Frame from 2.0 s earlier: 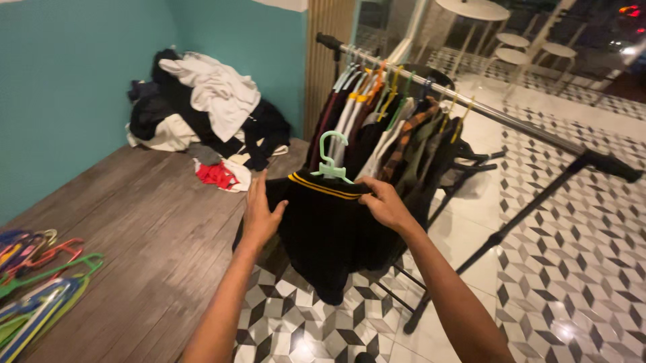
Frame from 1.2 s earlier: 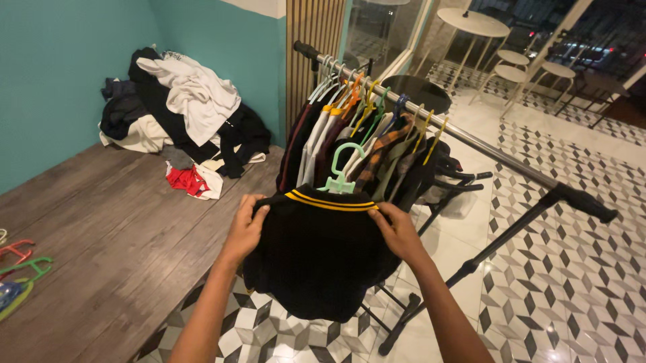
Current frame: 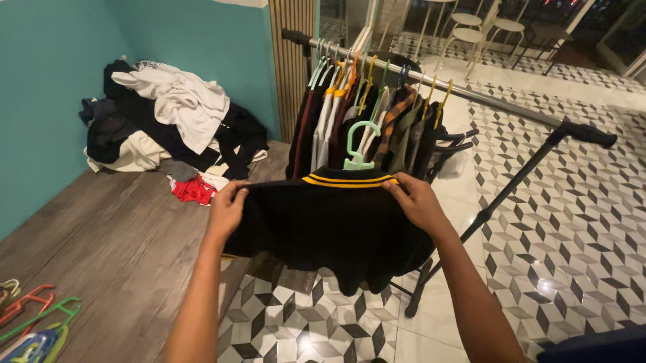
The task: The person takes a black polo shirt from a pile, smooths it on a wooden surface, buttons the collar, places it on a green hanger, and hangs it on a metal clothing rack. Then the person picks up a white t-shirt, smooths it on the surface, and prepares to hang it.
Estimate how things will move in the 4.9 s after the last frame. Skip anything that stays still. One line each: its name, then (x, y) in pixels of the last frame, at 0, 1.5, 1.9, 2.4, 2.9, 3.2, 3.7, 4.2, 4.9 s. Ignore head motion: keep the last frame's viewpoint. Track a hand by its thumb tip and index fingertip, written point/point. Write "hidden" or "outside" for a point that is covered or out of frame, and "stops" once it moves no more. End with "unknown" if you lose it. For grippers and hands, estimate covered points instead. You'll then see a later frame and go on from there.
black polo shirt with yellow trim: (331, 224) (345, 227) (338, 237) (358, 238) (356, 230) (357, 235) (349, 236) (350, 228) (353, 239)
mint green hanger: (358, 160) (346, 166) (357, 176) (379, 165) (369, 168) (366, 173) (353, 169) (337, 159) (372, 184)
left hand: (246, 190)/(249, 184) (290, 194)/(288, 197) (300, 203)/(298, 201) (257, 208)/(255, 201) (277, 197)/(273, 182) (316, 194)/(314, 187) (300, 186)/(298, 179) (289, 182)/(288, 177) (318, 194)/(316, 189)
right hand: (387, 184)/(387, 184) (425, 205)/(423, 194) (393, 203)/(396, 194) (418, 193)/(423, 186) (409, 197)/(415, 189) (407, 201)/(411, 191) (438, 235)/(440, 230) (468, 248)/(462, 247) (422, 222)/(426, 206)

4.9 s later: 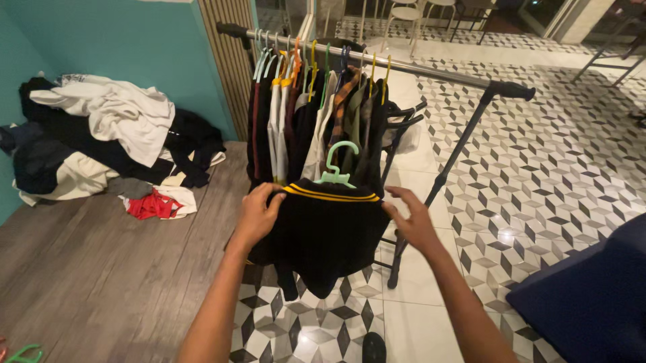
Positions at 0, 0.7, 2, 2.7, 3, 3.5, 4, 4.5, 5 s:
black polo shirt with yellow trim: (323, 234) (356, 239) (409, 208) (396, 165) (389, 152) (395, 151) stops
mint green hanger: (335, 176) (362, 188) (402, 146) (413, 120) (414, 106) (415, 94) (408, 89) (403, 97) (408, 97)
left hand: (282, 194)/(280, 189) (301, 218)/(296, 212) (432, 204)/(421, 189) (413, 177)/(406, 161) (406, 162)/(402, 146) (410, 149)/(408, 134) (405, 141)/(400, 128) (402, 147)/(399, 131) (395, 176)/(391, 167)
right hand: (387, 207)/(389, 191) (405, 201)/(405, 196) (413, 170)/(419, 151) (407, 134)/(419, 118) (404, 121)/(415, 104) (405, 109)/(414, 93) (399, 102)/(407, 87) (396, 111)/(405, 95) (396, 139)/(408, 119)

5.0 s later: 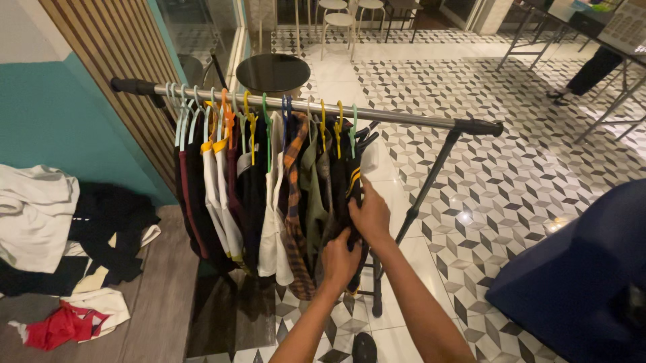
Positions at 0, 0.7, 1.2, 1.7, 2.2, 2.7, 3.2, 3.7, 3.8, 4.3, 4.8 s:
black polo shirt with yellow trim: (351, 202) (351, 213) (347, 223) (354, 241) (354, 241) (354, 241) (354, 241) hidden hidden hidden hidden
white printed t-shirt: (34, 210) (34, 210) (34, 210) (34, 210) (34, 210) (34, 210) (34, 210) (34, 210) (34, 210) (34, 210) outside
left hand: (359, 240)/(352, 229) (352, 294)/(351, 290) (350, 317)/(347, 308) outside outside outside outside outside outside/(4, 361) (2, 289)/outside outside
right hand: (352, 199)/(361, 174) (349, 273)/(353, 269) (338, 293)/(347, 298) (340, 359)/(337, 346) outside outside outside (84, 357)/(77, 340) (71, 339)/(65, 322) (17, 247)/(2, 230) (4, 232)/outside

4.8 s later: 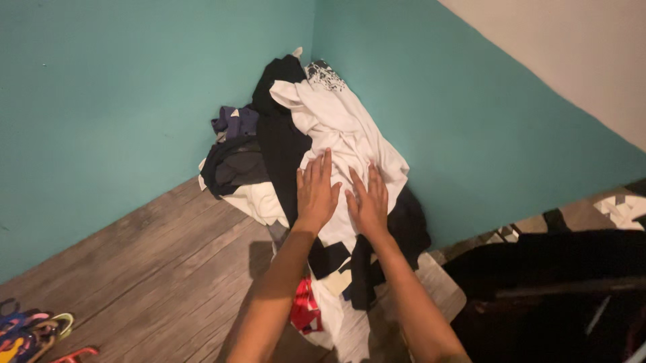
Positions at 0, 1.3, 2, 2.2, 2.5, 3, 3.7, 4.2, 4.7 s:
white printed t-shirt: (345, 151) (315, 290) outside outside outside outside outside outside outside
left hand: (340, 184)/(326, 149) (261, 359)/(265, 346) outside outside outside outside outside outside outside
right hand: (347, 191)/(352, 167) outside/(305, 339) outside outside outside outside outside outside outside

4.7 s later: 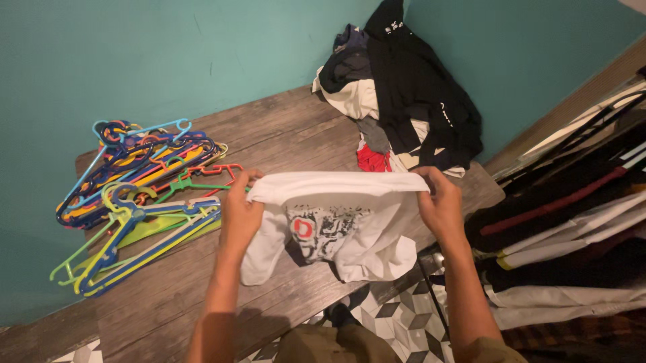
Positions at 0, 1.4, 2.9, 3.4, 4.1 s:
white printed t-shirt: (331, 224) (314, 257) (339, 306) (343, 317) (276, 350)
left hand: (259, 195)/(261, 179) (216, 198)/(216, 202) (221, 290)/(215, 285) (216, 283)/(218, 294) (144, 313)/(141, 304)
right hand: (421, 188)/(413, 175) (427, 173)/(426, 173) (457, 257)/(453, 250) (466, 266)/(464, 268) (432, 324)/(430, 316)

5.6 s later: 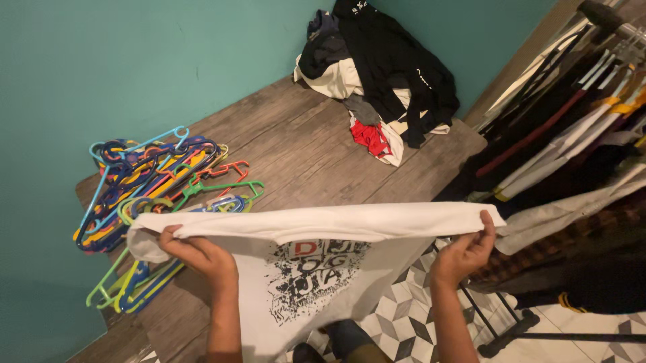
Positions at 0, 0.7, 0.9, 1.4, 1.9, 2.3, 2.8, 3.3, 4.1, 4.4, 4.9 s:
white printed t-shirt: (315, 267) (328, 201) (331, 190) (336, 187) (333, 180) (332, 174) (331, 173) (330, 178) (333, 191) (333, 201) (330, 208)
left hand: (190, 235)/(178, 224) (248, 146)/(234, 135) (257, 131)/(245, 120) (281, 124)/(271, 115) (282, 135)/(273, 121) (278, 125)/(270, 109) (293, 132)/(279, 113) (296, 133)/(283, 116) (297, 268)/(280, 248) (282, 288)/(264, 273) (271, 306)/(261, 305)
right hand: (472, 227)/(484, 213) (422, 154)/(445, 139) (418, 139)/(439, 125) (387, 126)/(405, 119) (394, 120)/(403, 116) (399, 107)/(406, 108) (344, 127)/(349, 110) (343, 128)/(349, 111) (351, 253)/(357, 230) (354, 270)/(362, 247) (349, 286)/(354, 266)

